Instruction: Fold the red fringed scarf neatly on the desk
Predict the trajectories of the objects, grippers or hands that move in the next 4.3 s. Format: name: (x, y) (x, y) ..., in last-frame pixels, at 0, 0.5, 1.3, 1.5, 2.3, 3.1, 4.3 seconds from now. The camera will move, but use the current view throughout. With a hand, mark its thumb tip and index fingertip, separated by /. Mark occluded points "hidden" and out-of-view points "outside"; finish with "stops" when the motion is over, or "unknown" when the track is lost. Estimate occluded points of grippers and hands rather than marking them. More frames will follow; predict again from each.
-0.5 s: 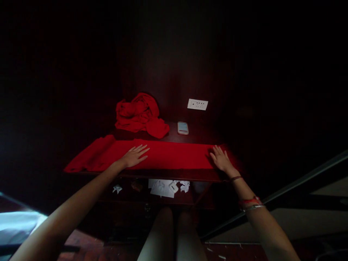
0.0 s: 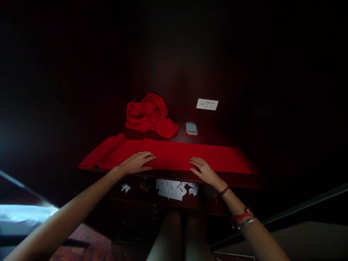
left hand: (152, 167)/(157, 159) (146, 161)/(158, 160) (151, 165)/(156, 161) (149, 161)/(160, 159) (151, 157)/(154, 157) (145, 155)/(149, 154) (130, 165)/(142, 164)
right hand: (191, 170)/(188, 162) (189, 167)/(185, 165) (188, 165)/(185, 165) (187, 166)/(185, 165) (181, 162)/(180, 163) (185, 162)/(183, 161) (188, 172)/(183, 170)

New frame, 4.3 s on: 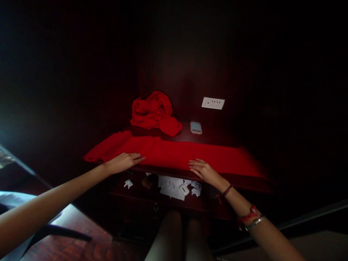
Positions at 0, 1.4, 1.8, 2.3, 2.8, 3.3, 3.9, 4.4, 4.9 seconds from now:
left hand: (133, 160)/(145, 159) (142, 154)/(148, 155) (167, 160)/(170, 150) (173, 160)/(177, 151) (167, 160)/(169, 145) unknown
right hand: (192, 170)/(187, 168) (194, 169)/(191, 169) (195, 171)/(189, 168) (194, 174)/(186, 166) (174, 160)/(174, 150) (212, 157)/(214, 151) (229, 160)/(232, 155) (195, 167)/(195, 163) (199, 165)/(197, 164)

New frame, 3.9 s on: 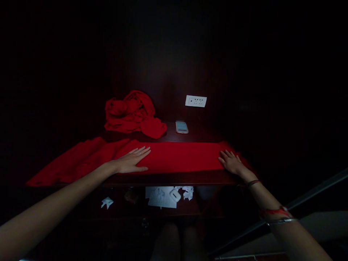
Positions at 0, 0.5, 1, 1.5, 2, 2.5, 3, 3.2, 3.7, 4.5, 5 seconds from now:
right hand: (217, 157)/(219, 151) (185, 170)/(184, 166) (189, 167)/(186, 167) (209, 166)/(204, 162) (215, 168)/(208, 168) (217, 169)/(212, 168) (216, 165)/(212, 166) (216, 163)/(212, 163) (220, 171)/(216, 171) (222, 174)/(218, 175) (194, 165)/(191, 154)

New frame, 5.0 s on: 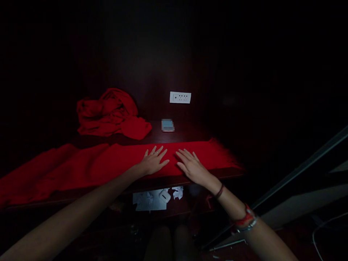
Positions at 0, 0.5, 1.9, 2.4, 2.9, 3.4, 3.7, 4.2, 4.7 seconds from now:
left hand: (170, 161)/(167, 151) (137, 158)/(134, 148) (110, 154)/(108, 146) (128, 162)/(130, 150) (117, 167)/(122, 155) (125, 164)/(127, 153) (115, 153)/(117, 144) (73, 153)/(77, 147) (90, 161)/(93, 155)
right hand: (180, 164)/(177, 153) (206, 153)/(210, 147) (168, 156)/(168, 147) (168, 156)/(168, 147) (181, 151)/(181, 144) (161, 156)/(160, 146) (167, 157)/(165, 149) (181, 153)/(177, 146) (181, 149)/(178, 143)

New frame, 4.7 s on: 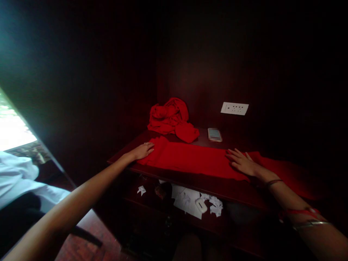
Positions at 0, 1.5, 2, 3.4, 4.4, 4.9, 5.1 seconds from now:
long red fringed scarf: (193, 159) (203, 161) stops
left hand: (153, 149)/(154, 146) (154, 154)/(154, 146) (151, 151)/(152, 150) (138, 142)/(137, 141) (133, 141)/(134, 136) (133, 144)/(136, 143) (138, 144)/(135, 138)
right hand: (228, 161)/(225, 155) (212, 167)/(208, 157) unknown

